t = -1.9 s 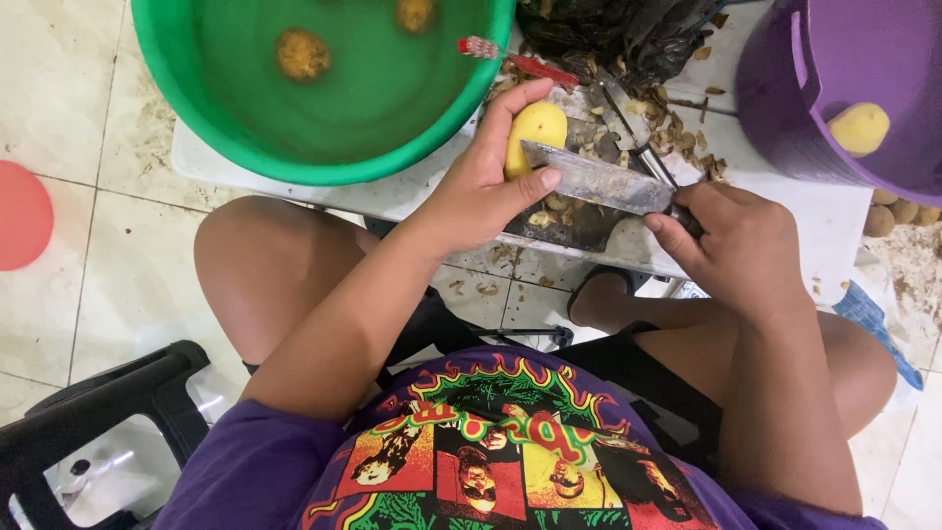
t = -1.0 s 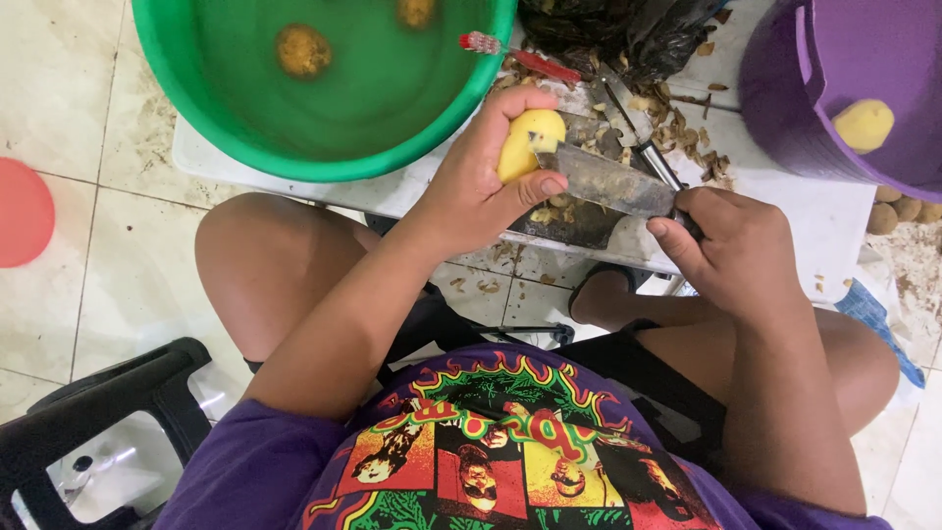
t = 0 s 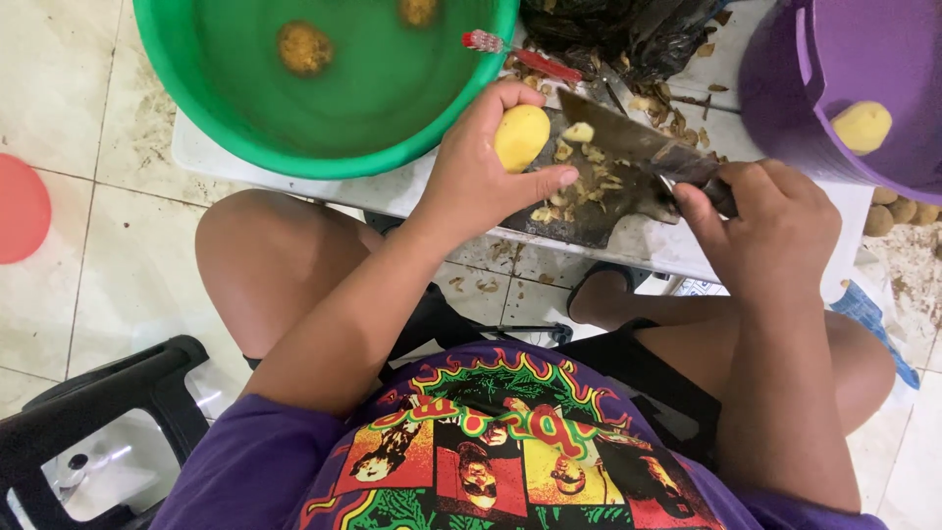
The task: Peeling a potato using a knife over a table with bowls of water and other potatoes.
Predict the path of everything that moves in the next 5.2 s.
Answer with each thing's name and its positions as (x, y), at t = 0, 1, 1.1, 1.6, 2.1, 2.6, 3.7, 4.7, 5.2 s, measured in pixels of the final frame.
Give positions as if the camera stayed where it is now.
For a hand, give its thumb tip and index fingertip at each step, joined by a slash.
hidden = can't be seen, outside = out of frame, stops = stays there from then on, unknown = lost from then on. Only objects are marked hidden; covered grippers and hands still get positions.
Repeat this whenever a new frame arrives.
peeled yellow potato: (520, 137) (515, 138) (514, 133) (511, 122) (516, 111) (512, 109) (529, 119) (505, 119) (504, 120)
large knife with wooden handle: (671, 159) (689, 141) (683, 142) (650, 180) (646, 185) (638, 189) (662, 176) (633, 202) (632, 201)
left hand: (571, 173)/(539, 105) (512, 161)/(530, 110) (511, 141)/(525, 105) (475, 92)/(514, 74) (491, 100)/(511, 63) (479, 91)/(511, 63) (538, 144)/(522, 86) (532, 142)/(501, 97) (532, 142)/(501, 100)
right hand: (680, 182)/(722, 179) (693, 179)/(722, 179) (689, 183)/(719, 181) (665, 210)/(688, 204) (660, 214)/(685, 209) (651, 218)/(678, 206) (676, 208)/(702, 207) (669, 237)/(681, 265) (665, 234)/(680, 264)

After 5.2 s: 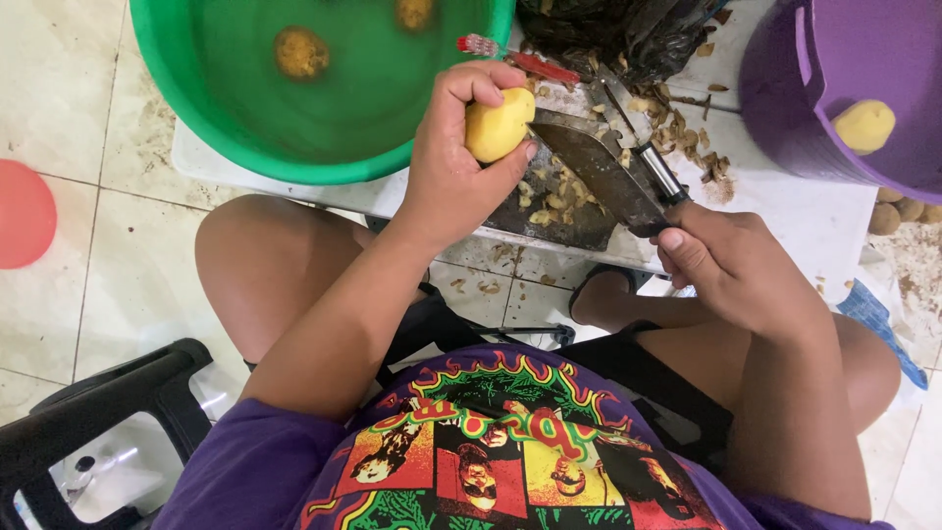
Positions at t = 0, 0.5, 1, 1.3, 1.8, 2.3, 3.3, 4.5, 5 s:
peeled yellow potato: (499, 124) (505, 128) (509, 130) (507, 124) (507, 134) (489, 119) (498, 139) (509, 144) (509, 145)
large knife with wooden handle: (630, 203) (633, 206) (637, 219) (640, 218) (635, 227) (624, 229) (655, 179) (650, 174) (644, 172)
left hand: (527, 146)/(495, 104) (533, 151)/(503, 111) (507, 149)/(517, 120) (524, 157)/(524, 92) (521, 144)/(523, 116) (521, 114)/(531, 133) (514, 124)/(517, 126) (548, 150)/(499, 72) (544, 149)/(502, 125)
right hand: (664, 236)/(679, 267) (666, 239)/(681, 277) (672, 243)/(681, 289) (674, 243)/(672, 284) (672, 248)/(671, 291) (663, 247)/(649, 286) (685, 216)/(650, 245) (677, 208)/(651, 240) (671, 205)/(644, 235)

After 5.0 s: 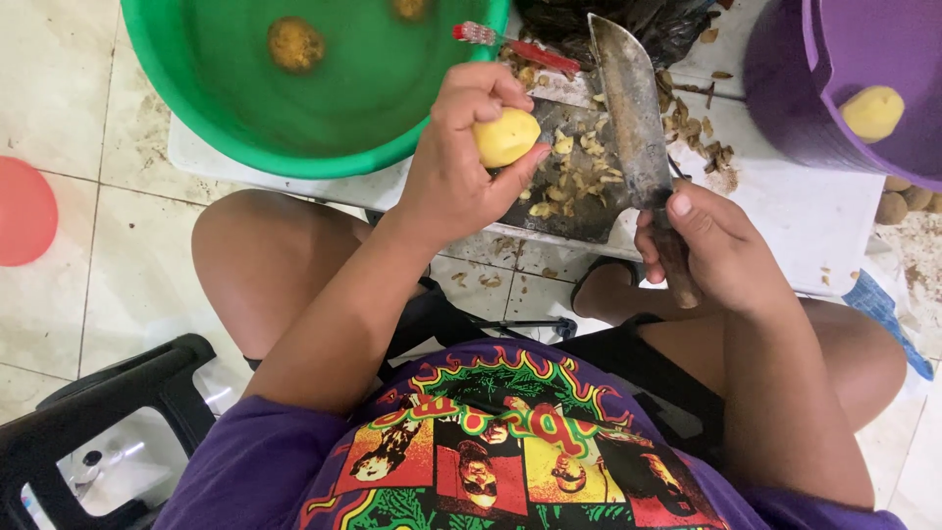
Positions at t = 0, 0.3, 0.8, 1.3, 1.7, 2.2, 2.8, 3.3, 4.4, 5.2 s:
peeled yellow potato: (505, 137) (510, 140) (507, 116) (503, 116) (498, 121) (515, 118) (508, 120) (504, 122) (496, 151) (529, 200)
large knife with wooden handle: (645, 163) (637, 169) (640, 211) (636, 186) (639, 174) (621, 187) (618, 192) (618, 196) (648, 171) (607, 206)
left hand: (541, 141)/(497, 116) (527, 153)/(505, 116) (528, 121)/(500, 119) (533, 133)/(488, 115) (504, 133)/(505, 68) (516, 148)/(537, 69) (529, 144)/(531, 75) (523, 145)/(530, 82) (495, 132)/(521, 145) (553, 226)/(544, 176)
right hand: (671, 196)/(644, 228) (666, 219)/(648, 234) (672, 236)/(662, 267) (666, 225)/(666, 260) (666, 218)/(676, 196) (653, 224)/(660, 212) (648, 226)/(663, 219) (642, 230)/(661, 227) (663, 210)/(685, 196) (647, 229)/(657, 264)

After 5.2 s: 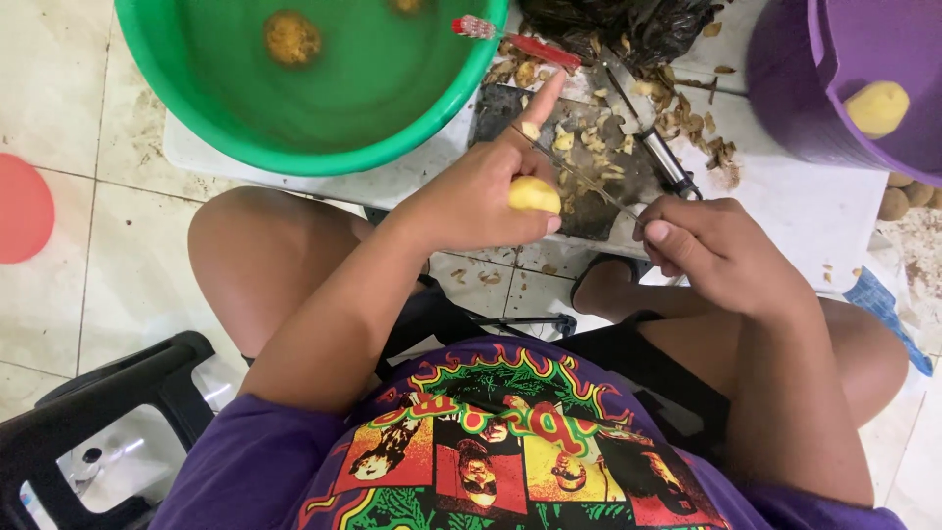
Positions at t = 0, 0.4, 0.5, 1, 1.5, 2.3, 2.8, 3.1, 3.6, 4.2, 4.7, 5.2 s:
peeled yellow potato: (533, 196) (529, 183) (535, 170) (525, 141) (495, 151) (479, 132) (576, 248) (583, 248) (507, 190) (455, 146) (444, 135) (499, 162)
large knife with wooden handle: (611, 202) (703, 144) (696, 146) (667, 151) (677, 131) (653, 131) (613, 154) (604, 163) (557, 144) (502, 100) (490, 97) (541, 110)
metal vegetable peeler: (645, 130) (645, 130) (645, 130) (645, 130) (645, 130) (645, 130) (636, 129) (650, 125) (709, 159) (715, 179) (626, 184) (870, 185)
pile of potato peel scraps: (587, 165) (587, 165) (587, 165) (587, 165) (587, 165) (587, 165) (587, 165) (587, 165) (587, 165) (679, 125) (687, 122) (687, 122)
left hand: (556, 222)/(548, 172) (563, 217)/(551, 65) (544, 206)/(557, 93) (513, 121)/(560, 87) (479, 138)/(519, 113) (479, 97)/(498, 86) (595, 250)/(628, 183) (606, 265)/(627, 174) (522, 211)/(574, 152) (471, 162)/(512, 103) (462, 150)/(498, 92) (522, 179)/(558, 123)
right hand: (652, 225)/(662, 261) (720, 168)/(697, 208) (713, 172)/(693, 207) (687, 184)/(674, 216) (674, 188)/(696, 189) (672, 184)/(694, 166) (639, 201)/(646, 178) (618, 197)/(630, 182) (679, 211)/(702, 191) (699, 220)/(712, 181) (610, 206)/(628, 171) (731, 174)/(757, 145)

